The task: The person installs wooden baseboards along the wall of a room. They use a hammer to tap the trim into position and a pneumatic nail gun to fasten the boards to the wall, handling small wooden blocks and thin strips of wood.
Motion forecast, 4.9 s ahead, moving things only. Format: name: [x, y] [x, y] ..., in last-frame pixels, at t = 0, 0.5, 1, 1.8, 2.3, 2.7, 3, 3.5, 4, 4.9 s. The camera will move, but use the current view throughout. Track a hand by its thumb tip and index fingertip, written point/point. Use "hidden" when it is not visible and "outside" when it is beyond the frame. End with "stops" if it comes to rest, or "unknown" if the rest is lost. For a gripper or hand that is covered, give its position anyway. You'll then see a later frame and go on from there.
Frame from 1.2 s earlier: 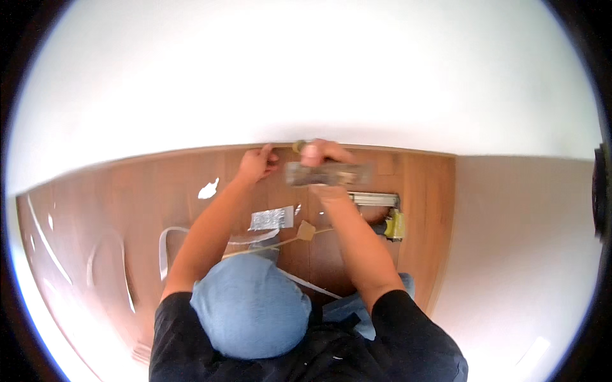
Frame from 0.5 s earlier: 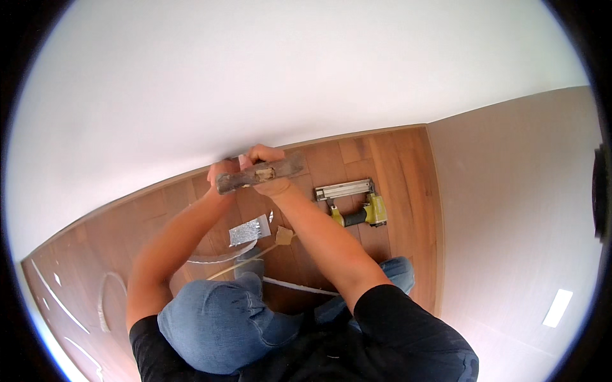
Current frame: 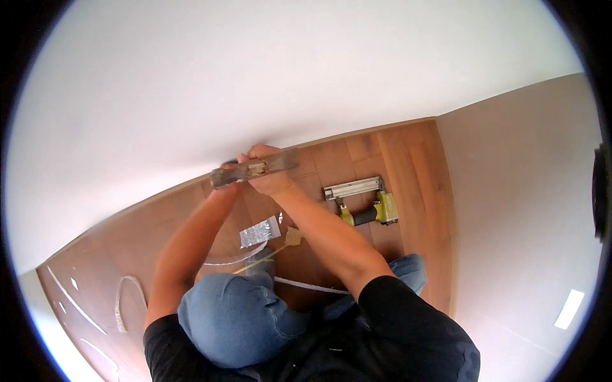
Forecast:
claw hammer: [253, 169] [409, 188] [413, 195] [406, 204] stops
yellow-green pneumatic nail gun: [363, 202] [363, 202] [363, 202] [353, 202] [318, 186] [320, 184] [318, 182] [318, 181] [319, 178] [304, 221]
left hand: [245, 169]/[242, 170] [242, 178]/[240, 178] [241, 175]/[239, 177] [240, 175]/[240, 175] [241, 175]/[237, 175] [240, 176]/[237, 175] [241, 178]/[237, 177] [240, 180]/[238, 179] [243, 178]/[242, 178] [237, 196]/[233, 187]
right hand: [237, 159]/[251, 166] [407, 189]/[417, 184] [409, 197]/[418, 197] [376, 218]/[375, 190] [311, 197]/[316, 178] [310, 195]/[312, 180] [309, 195]/[311, 180] [311, 194]/[314, 177] [312, 193]/[316, 174] [354, 232]/[339, 209]

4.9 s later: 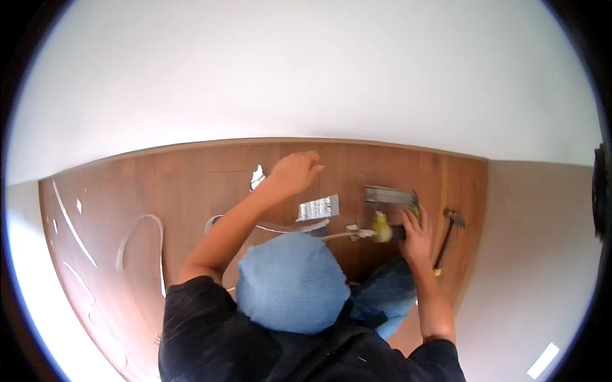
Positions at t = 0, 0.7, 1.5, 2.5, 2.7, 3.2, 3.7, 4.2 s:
claw hammer: [450, 228] [456, 226] [317, 204] [221, 196] [218, 198] [223, 199] [242, 199] [247, 205]
yellow-green pneumatic nail gun: [390, 212] [174, 221] [195, 196] [203, 198] [193, 197] [189, 189] [200, 174] [208, 182]
left hand: [319, 169]/[315, 158] [158, 257]/[140, 247] [170, 201]/[163, 185] [175, 194]/[171, 179] [172, 195]/[166, 180] [165, 199]/[158, 189] [167, 185]/[161, 176] [171, 186]/[168, 176]
right hand: [405, 236]/[401, 211] [436, 212]/[448, 208] [349, 202]/[351, 183] [248, 211]/[256, 195] [245, 214]/[250, 196] [244, 210]/[251, 191] [268, 206]/[275, 188] [274, 215]/[280, 198]

